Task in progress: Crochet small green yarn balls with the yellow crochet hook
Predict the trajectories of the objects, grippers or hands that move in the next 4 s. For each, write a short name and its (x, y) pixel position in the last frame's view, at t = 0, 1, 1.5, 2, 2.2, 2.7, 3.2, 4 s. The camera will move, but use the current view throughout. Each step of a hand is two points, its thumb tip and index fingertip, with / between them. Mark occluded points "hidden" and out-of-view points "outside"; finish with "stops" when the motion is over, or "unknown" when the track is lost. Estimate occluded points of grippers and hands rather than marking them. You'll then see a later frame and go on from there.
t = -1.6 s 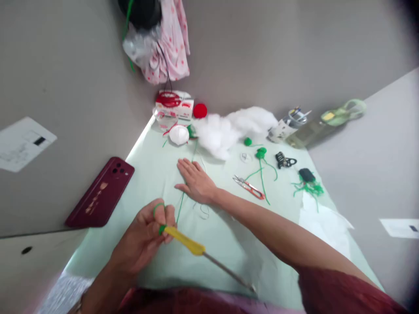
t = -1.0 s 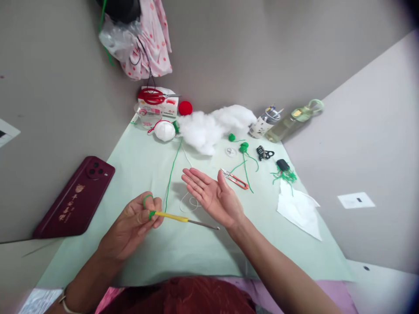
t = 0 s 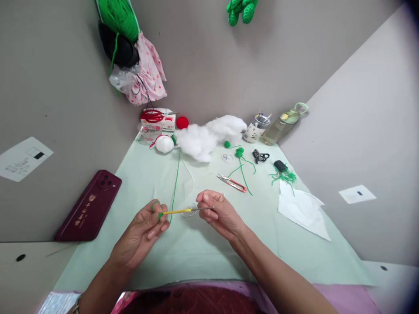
yellow crochet hook: (184, 211) hidden hidden (113, 230) (144, 211) (223, 197) (247, 199) (260, 206)
small green crochet piece: (160, 215) hidden hidden (98, 227) (119, 212) (194, 198) (221, 200) (218, 201)
right hand: (203, 193)/(198, 203) (31, 41)/(27, 15) (79, 68)/(74, 46) (104, 98)/(98, 92) (128, 139)/(125, 147) (201, 198)/(192, 193) (227, 198)/(223, 195) (234, 201)/(225, 197)

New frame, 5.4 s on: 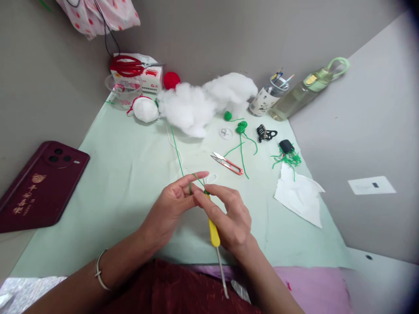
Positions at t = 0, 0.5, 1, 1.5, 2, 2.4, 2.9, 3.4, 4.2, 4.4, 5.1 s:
yellow crochet hook: (214, 234) (242, 212) (248, 192) (253, 199) (257, 201) (256, 200) (258, 201) (259, 204) (256, 199) (251, 196) (252, 215)
small green crochet piece: (206, 193) (209, 198) (209, 193) (205, 191) (202, 190) (201, 191) (201, 191) (201, 193) (204, 200) (204, 197) (208, 181)
left hand: (211, 192)/(209, 175) (212, 190)/(210, 175) (210, 190)/(212, 179) (207, 189)/(208, 180) (204, 187)/(204, 183) (203, 187)/(202, 182) (203, 187)/(203, 177) (204, 188)/(203, 177) (207, 197)/(202, 168) (205, 197)/(200, 167) (212, 178)/(208, 162)
right hand: (210, 206)/(196, 197) (213, 197)/(203, 189) (225, 188)/(216, 186) (225, 190)/(217, 186) (231, 193)/(221, 191) (230, 193)/(219, 191) (231, 194)/(220, 193) (231, 196)/(220, 194) (230, 196)/(219, 199) (230, 193)/(219, 195) (228, 191)/(218, 183)

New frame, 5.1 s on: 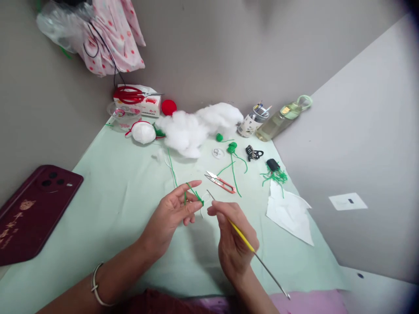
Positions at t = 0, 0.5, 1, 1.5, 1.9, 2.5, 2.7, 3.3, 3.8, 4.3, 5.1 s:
yellow crochet hook: (242, 237) (218, 216) (219, 213) (216, 212) (215, 211) (232, 206) (232, 206) (232, 207) (230, 211) (229, 207) (228, 205)
small green crochet piece: (202, 202) (196, 201) (197, 202) (195, 201) (195, 201) (191, 199) (192, 200) stops
left hand: (205, 200)/(202, 184) (198, 196)/(195, 182) (198, 197)/(196, 183) (195, 197)/(193, 183) (196, 195)/(195, 182) (193, 194)/(193, 183) (192, 194)/(194, 184) (193, 194)/(194, 185) (197, 197)/(197, 188) (197, 199)/(197, 187) (195, 199)/(196, 190)
right hand: (220, 213)/(211, 206) (198, 201)/(200, 200) (198, 200)/(202, 201) (196, 202)/(199, 200) (197, 201)/(200, 198) (213, 198)/(203, 204) (212, 198)/(203, 202) (212, 198)/(202, 205) (208, 203)/(197, 208) (211, 200)/(201, 201) (211, 200)/(202, 201)

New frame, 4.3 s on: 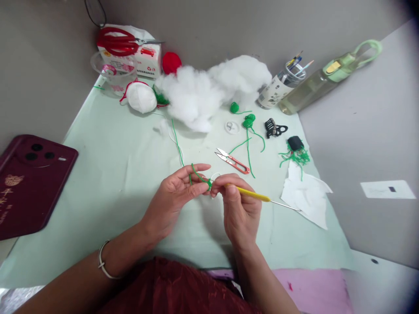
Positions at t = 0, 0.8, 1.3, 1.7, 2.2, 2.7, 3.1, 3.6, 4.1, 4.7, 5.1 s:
left hand: (211, 182)/(210, 167) (208, 182)/(208, 171) (209, 182)/(207, 174) (205, 180)/(204, 177) (207, 182)/(203, 177) (207, 181)/(204, 180) (208, 182)/(205, 181) (209, 183)/(205, 181) (210, 184)/(207, 180) (211, 186)/(208, 165) (210, 185)/(209, 166)
right hand: (228, 185)/(216, 185) (228, 184)/(218, 185) (228, 184)/(218, 184) (234, 183)/(224, 182) (231, 184)/(220, 184) (230, 185)/(219, 186) (230, 184)/(219, 185) (229, 185)/(217, 186) (226, 188)/(215, 188) (213, 186)/(215, 185) (212, 186)/(216, 186)

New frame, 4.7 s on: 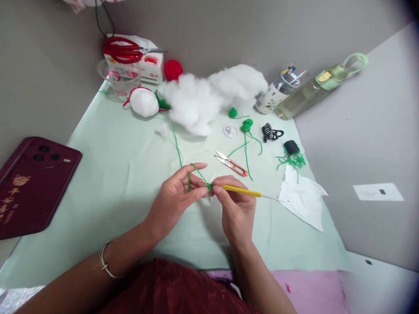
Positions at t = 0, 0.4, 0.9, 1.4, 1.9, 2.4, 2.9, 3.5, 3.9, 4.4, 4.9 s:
yellow crochet hook: (244, 192) (244, 191) (239, 186) (248, 186) (246, 195) (238, 193) (234, 189) (235, 188) (234, 187) (241, 192) (252, 202)
small green crochet piece: (209, 188) (210, 188) (216, 192) (219, 186) (210, 190) (206, 192) (207, 190) (212, 189) (212, 189) (215, 191) (212, 195)
left hand: (210, 187)/(207, 167) (210, 186)/(209, 168) (212, 187)/(214, 177) (207, 187)/(207, 172) (209, 189)/(207, 169) (205, 191)/(207, 167) (202, 187)/(207, 166) (198, 179)/(201, 161) (200, 183)/(203, 162) (212, 189)/(211, 170) (212, 191)/(210, 170)
right hand: (212, 187)/(214, 186) (212, 187)/(215, 187) (220, 190)/(226, 191) (221, 186)/(229, 188) (211, 190)/(215, 191) (207, 192)/(212, 193) (210, 190)/(217, 191) (214, 187)/(220, 187) (215, 188)/(221, 188) (218, 190)/(224, 191) (225, 193)/(220, 190)

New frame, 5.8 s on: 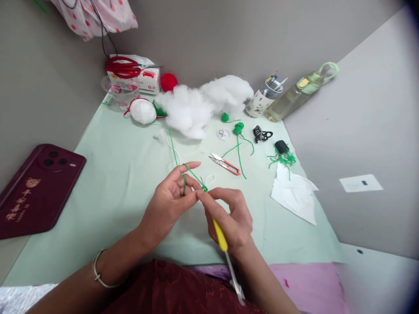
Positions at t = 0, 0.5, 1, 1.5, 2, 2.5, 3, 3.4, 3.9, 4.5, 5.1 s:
yellow crochet hook: (221, 236) (246, 194) (247, 208) (250, 186) (256, 193) (247, 191) (242, 186) (243, 184) (250, 192) (257, 202) (262, 200)
left hand: (205, 189)/(200, 167) (206, 188)/(208, 173) (204, 182)/(207, 172) (202, 183)/(206, 170) (204, 183)/(207, 171) (200, 181)/(201, 168) (201, 185)/(204, 164) (203, 184)/(204, 167) (198, 182)/(203, 169) (203, 185)/(207, 171) (203, 190)/(208, 170)
right hand: (207, 205)/(197, 194) (219, 188)/(211, 185) (218, 193)/(210, 186) (228, 186)/(217, 186) (224, 192)/(215, 189) (223, 187)/(215, 188) (227, 185)/(218, 188) (229, 181)/(222, 185) (228, 186)/(219, 187) (224, 193)/(214, 190) (235, 196)/(222, 194)

